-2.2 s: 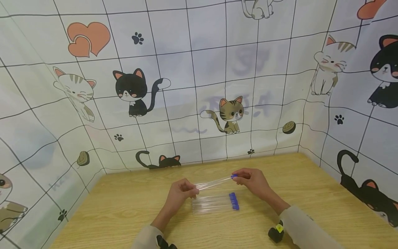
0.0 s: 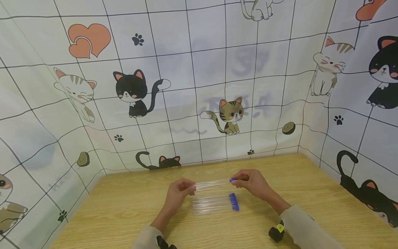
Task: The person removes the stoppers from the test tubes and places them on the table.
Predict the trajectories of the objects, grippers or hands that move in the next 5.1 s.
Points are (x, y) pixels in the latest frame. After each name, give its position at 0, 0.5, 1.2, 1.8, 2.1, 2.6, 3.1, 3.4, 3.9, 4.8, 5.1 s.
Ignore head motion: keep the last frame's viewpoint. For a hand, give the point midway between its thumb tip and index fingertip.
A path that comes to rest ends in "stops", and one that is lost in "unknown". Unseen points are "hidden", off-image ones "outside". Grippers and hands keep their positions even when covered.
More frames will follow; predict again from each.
clear test tube: (212, 184) (212, 184) (211, 184) (210, 181) (210, 182) (210, 181) (209, 181) (209, 180) (204, 178) (204, 187) (205, 189)
blue stopper: (233, 180) (233, 179) (232, 180) (230, 177) (231, 177) (230, 176) (230, 176) (230, 175) (242, 168) (246, 182) (249, 189)
left hand: (197, 186) (198, 186) (196, 186) (194, 184) (194, 184) (194, 184) (194, 184) (194, 184) (188, 182) (188, 189) (188, 190)
right hand: (235, 181) (235, 180) (235, 181) (233, 179) (233, 178) (233, 178) (233, 177) (233, 177) (245, 169) (251, 183) (254, 189)

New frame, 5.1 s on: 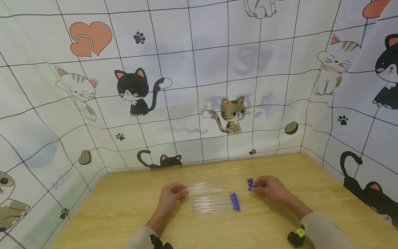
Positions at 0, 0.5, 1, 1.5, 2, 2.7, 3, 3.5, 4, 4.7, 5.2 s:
left hand: (189, 189) (188, 191) (189, 194) (189, 194) (188, 192) (188, 192) (191, 195) (194, 198) stops
right hand: (255, 189) (257, 189) (256, 189) (256, 188) (251, 186) (243, 194) (242, 196) (243, 198) (241, 198) (241, 198) (240, 195)

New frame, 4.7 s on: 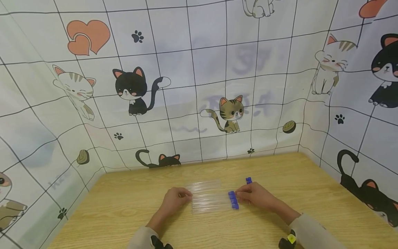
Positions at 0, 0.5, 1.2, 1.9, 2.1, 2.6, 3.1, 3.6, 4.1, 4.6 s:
clear test tube: (211, 196) (211, 194) (211, 190) (215, 186) stops
blue stopper: (231, 193) (232, 192) (233, 187) (237, 183) stops
left hand: (193, 197) (193, 196) (194, 192) (197, 189) (197, 189) (200, 189) (201, 189) (202, 189) (202, 188) (200, 186)
right hand: (240, 196) (239, 193) (240, 189) (241, 185) (241, 184) (242, 180) (240, 185) stops

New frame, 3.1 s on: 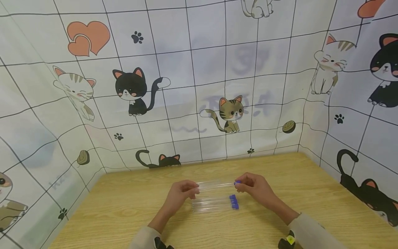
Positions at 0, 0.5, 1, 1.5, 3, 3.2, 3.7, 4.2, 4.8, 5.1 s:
clear test tube: (216, 186) (218, 186) (218, 184) (216, 185) (219, 184) (219, 184) (219, 184) (217, 184) (210, 185) (208, 187)
blue stopper: (238, 183) (239, 182) (239, 181) (237, 183) (240, 181) (240, 180) (241, 179) (241, 178) (244, 176) (245, 179)
right hand: (240, 185) (241, 184) (241, 182) (240, 184) (242, 183) (243, 182) (243, 182) (245, 181) (248, 177) (250, 180)

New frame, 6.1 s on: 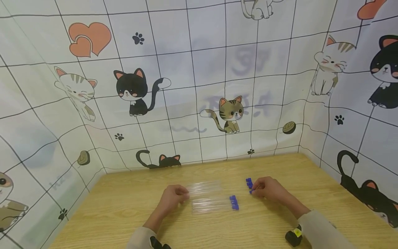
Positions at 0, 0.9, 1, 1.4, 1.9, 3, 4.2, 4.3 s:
right hand: (255, 191) (256, 190) (256, 190) (255, 188) (251, 189) (242, 198) stops

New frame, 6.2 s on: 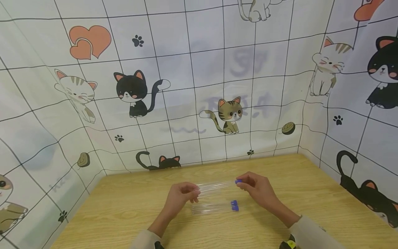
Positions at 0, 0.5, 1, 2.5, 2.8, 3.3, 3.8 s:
right hand: (241, 183) (241, 183) (239, 188) (240, 189) stops

